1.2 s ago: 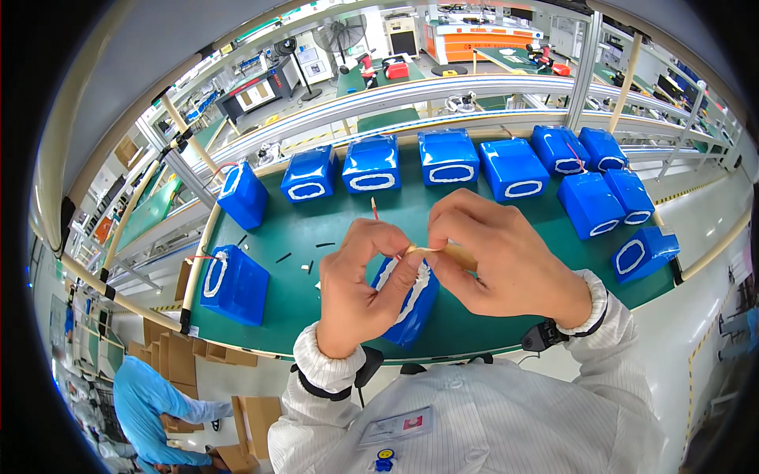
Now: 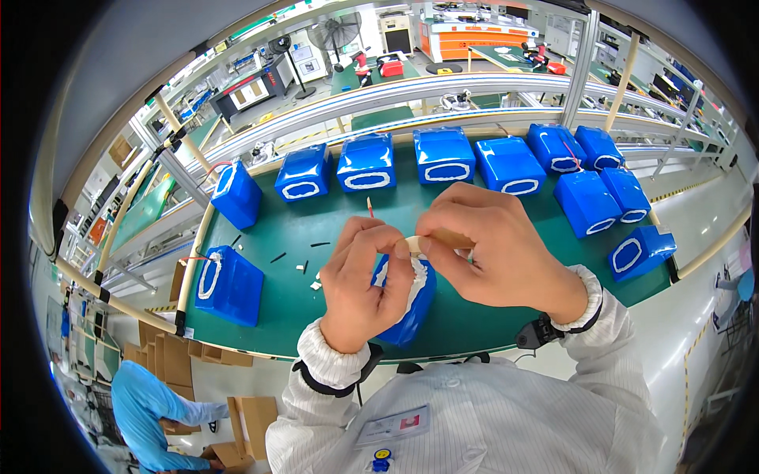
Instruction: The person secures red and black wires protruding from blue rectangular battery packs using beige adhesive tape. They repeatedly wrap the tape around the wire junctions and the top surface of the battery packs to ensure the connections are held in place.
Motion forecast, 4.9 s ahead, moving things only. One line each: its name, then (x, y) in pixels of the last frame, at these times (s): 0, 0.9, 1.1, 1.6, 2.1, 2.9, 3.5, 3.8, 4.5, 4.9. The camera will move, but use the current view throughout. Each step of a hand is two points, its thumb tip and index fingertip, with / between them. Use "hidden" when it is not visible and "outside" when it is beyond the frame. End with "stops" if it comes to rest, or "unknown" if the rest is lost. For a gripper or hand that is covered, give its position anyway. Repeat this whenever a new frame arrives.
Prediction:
blue battery pack with red and black wires: (409, 306) (409, 306) (409, 306) (409, 306) (409, 306) (409, 306) (409, 306) (409, 306) (397, 309) (371, 306)
roll of beige adhesive tape: (454, 242) hidden hidden (472, 230) (504, 252) (495, 287) stops
left hand: (401, 250)/(398, 238) (388, 229)/(391, 232) (393, 228)/(389, 232) (405, 229)/(394, 210) (410, 249)/(395, 217) (350, 275)/(327, 247) (352, 292)/(336, 269) (416, 352)/(341, 303) (423, 327)/(352, 297) (408, 320)/(344, 284)
right hand: (433, 248)/(426, 236) (409, 238)/(409, 228) (410, 242)/(415, 227) (475, 232)/(481, 222) (485, 266)/(483, 251) (445, 259)/(462, 252) (489, 190)/(478, 178) (489, 249)/(487, 246) (367, 204)/(364, 212) (457, 247)/(459, 243)

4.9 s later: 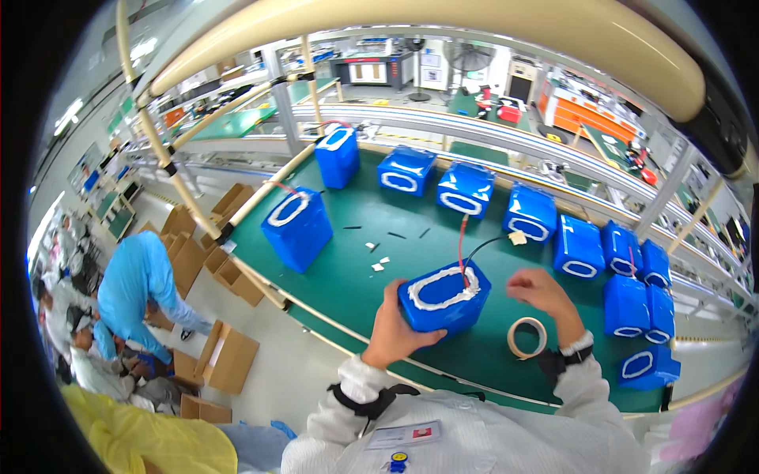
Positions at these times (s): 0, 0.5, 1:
blue battery pack with red and black wires: (446, 300) (367, 262) (355, 257)
left hand: (442, 334)/(405, 277) (371, 292)/(328, 251) (344, 293)/(316, 231)
right hand: (507, 293)/(509, 291) (527, 319)/(529, 316) (537, 323)/(540, 318)

